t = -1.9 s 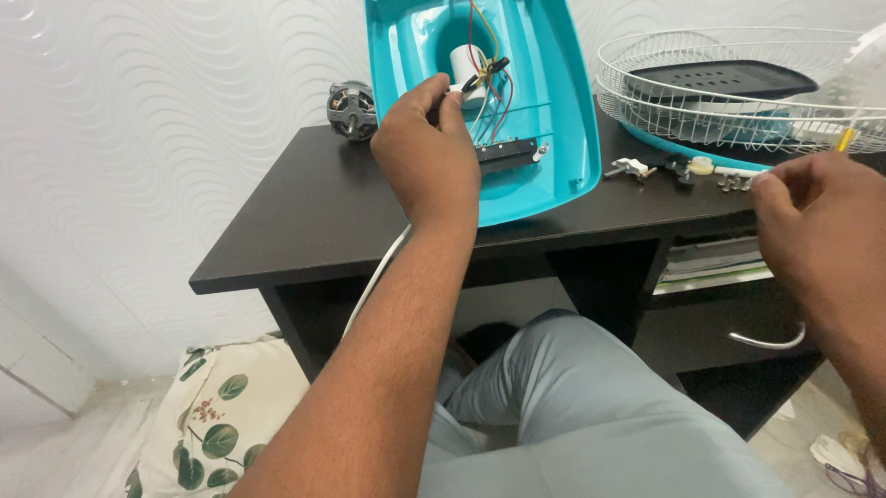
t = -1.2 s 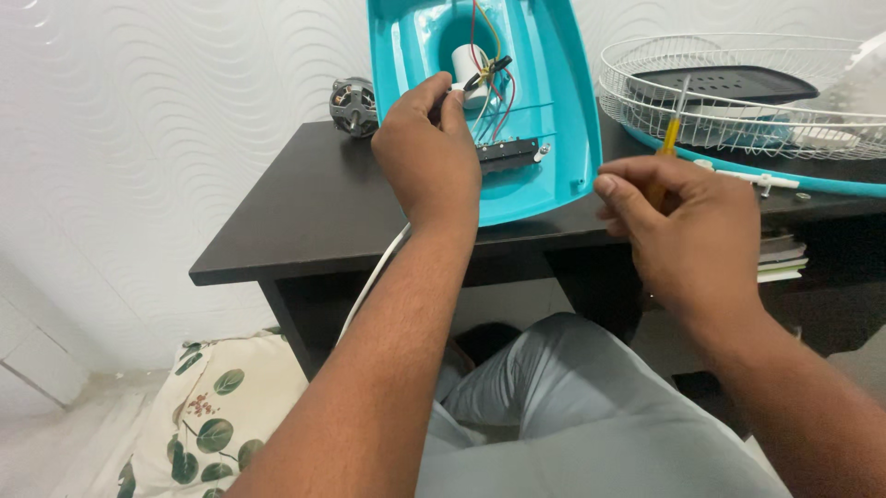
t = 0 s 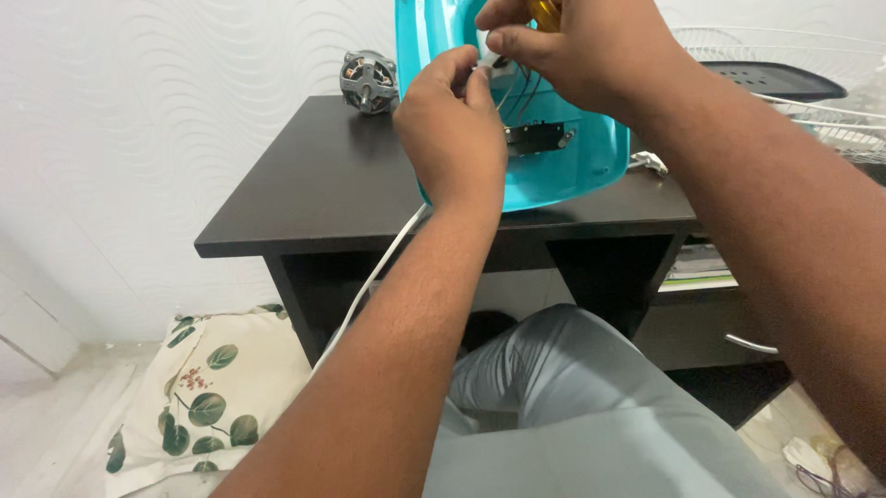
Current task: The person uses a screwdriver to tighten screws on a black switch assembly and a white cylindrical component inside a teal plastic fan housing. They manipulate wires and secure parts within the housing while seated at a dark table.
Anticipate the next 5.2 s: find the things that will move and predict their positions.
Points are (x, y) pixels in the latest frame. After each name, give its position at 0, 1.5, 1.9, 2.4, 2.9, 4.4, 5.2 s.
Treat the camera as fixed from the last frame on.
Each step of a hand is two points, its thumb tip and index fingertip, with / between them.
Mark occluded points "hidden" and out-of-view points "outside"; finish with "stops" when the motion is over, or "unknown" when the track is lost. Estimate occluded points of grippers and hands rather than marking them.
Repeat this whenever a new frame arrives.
teal plastic fan housing: (512, 83) (514, 94) (510, 95) (524, 96) (530, 35) stops
yellow-handled screwdriver: (545, 11) (518, 23) (518, 30) (560, 56) (554, 28) (576, 91) (540, 36)
white cylindrical capacitor: (498, 58) (498, 80) (496, 85) (514, 66) (516, 28) stops
left hand: (477, 71)/(473, 54) (472, 73)/(446, 49) (476, 73)/(469, 61) (509, 88)/(504, 80) (509, 107)/(509, 90) (498, 36)/(493, 27) (501, 23)/(499, 12)
right hand: (493, 37)/(495, 26) (481, 60)/(487, 52) (487, 61)/(493, 60) (518, 71)/(518, 70) (523, 93)/(520, 81) (522, 65)/(518, 41) (491, 101)/(505, 19)

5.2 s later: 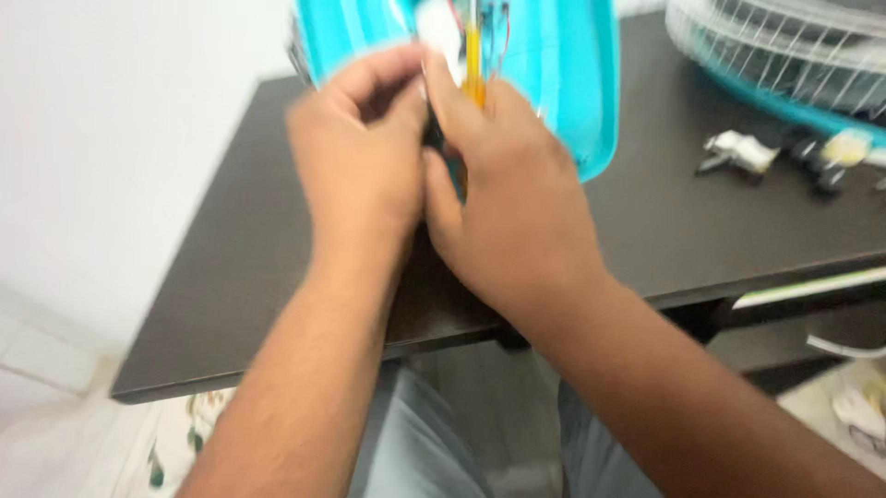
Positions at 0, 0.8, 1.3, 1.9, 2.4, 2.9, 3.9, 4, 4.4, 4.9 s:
teal plastic fan housing: (471, 62) (471, 62) (471, 62) (471, 62) (471, 62) (471, 62) (445, 116) (443, 117) (464, 136) (481, 142)
yellow-handled screwdriver: (473, 62) (455, 84) (481, 58) (473, 56) (450, 79) (459, 72) (521, 52) (504, 55) (534, 82) (545, 75)
white cylindrical capacitor: (439, 28) (439, 28) (439, 28) (439, 28) (439, 28) (439, 28) (444, 126) (434, 128) (470, 113) (480, 110)
left hand: (428, 44)/(425, 29) (413, 98)/(423, 80) (431, 99)/(432, 79) (426, 108)/(432, 84) (417, 111)/(411, 84) (415, 118)/(419, 89) (386, 118)/(405, 130) (387, 117)/(407, 127) (429, 128)/(429, 113) (443, 138)/(435, 110)
right hand: (422, 144)/(427, 44) (427, 160)/(424, 84) (440, 112)/(442, 97) (430, 114)/(435, 97) (428, 124)/(420, 108) (440, 120)/(433, 108) (470, 91)/(474, 87) (469, 99)/(472, 93) (489, 75)/(506, 80) (507, 67)/(518, 80)

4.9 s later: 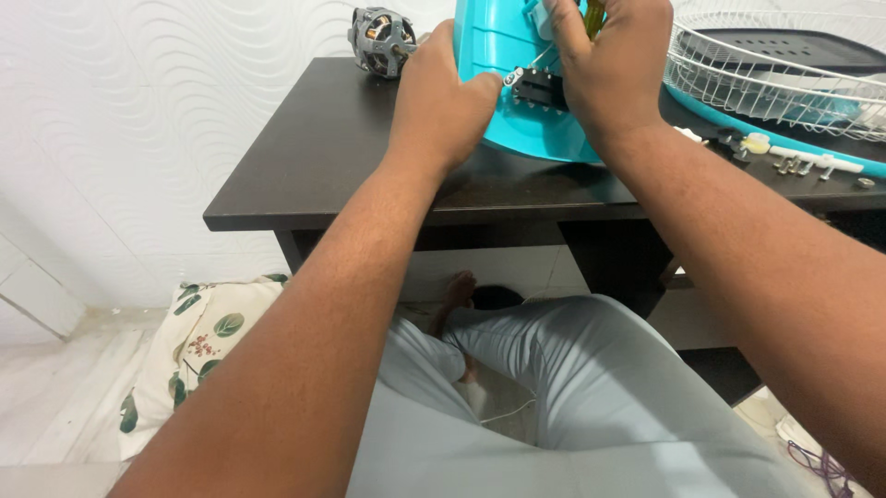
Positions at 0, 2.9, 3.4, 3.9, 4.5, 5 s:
teal plastic fan housing: (543, 50) (565, 53) (548, 44) stops
yellow-handled screwdriver: (595, 17) hidden outside outside outside outside
left hand: (487, 75)/(481, 48) (496, 10)/(493, 8) outside/(498, 33) stops
right hand: (560, 5)/(567, 21) (553, 15)/(571, 26) (520, 12)/(544, 4) (523, 13)/(540, 1) (527, 14)/(535, 4) (526, 11)/outside

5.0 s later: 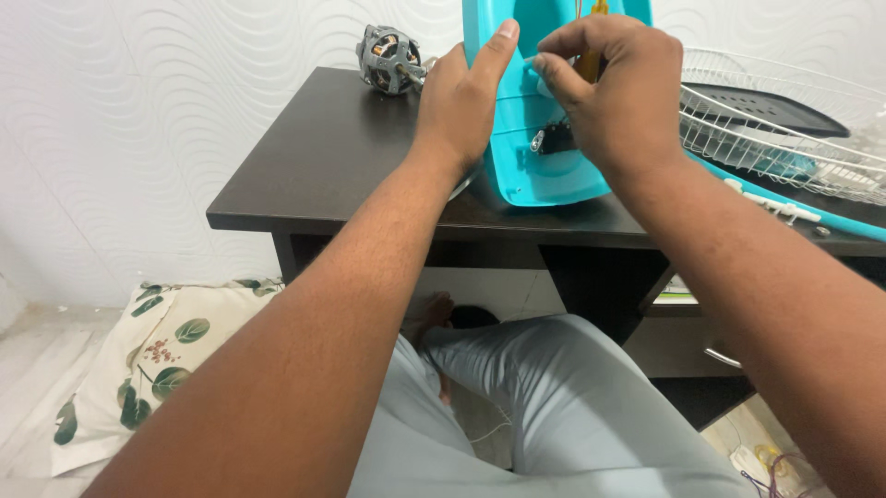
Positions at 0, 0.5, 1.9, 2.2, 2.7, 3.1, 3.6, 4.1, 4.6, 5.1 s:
yellow-handled screwdriver: (594, 41) (602, 51) (600, 46) (598, 46) hidden hidden hidden (597, 40) (598, 57) (596, 73)
left hand: (506, 22)/(514, 74) (508, 24)/(510, 76) (505, 27)/(517, 77) (504, 28)/(514, 80) (501, 32)/(507, 78) (501, 30)/(501, 82) (503, 25)/(497, 79) (504, 41)/(509, 78) (505, 40)/(496, 75) (498, 47)/(473, 41)
right hand: (545, 60)/(552, 49) (556, 51)/(559, 51) (552, 63)/(561, 55) (546, 61)/(557, 47) (550, 67)/(563, 52) (549, 58)/(572, 57) (560, 61)/(587, 61) (541, 61)/(556, 64) (541, 62)/(570, 55) (551, 61)/(572, 67)

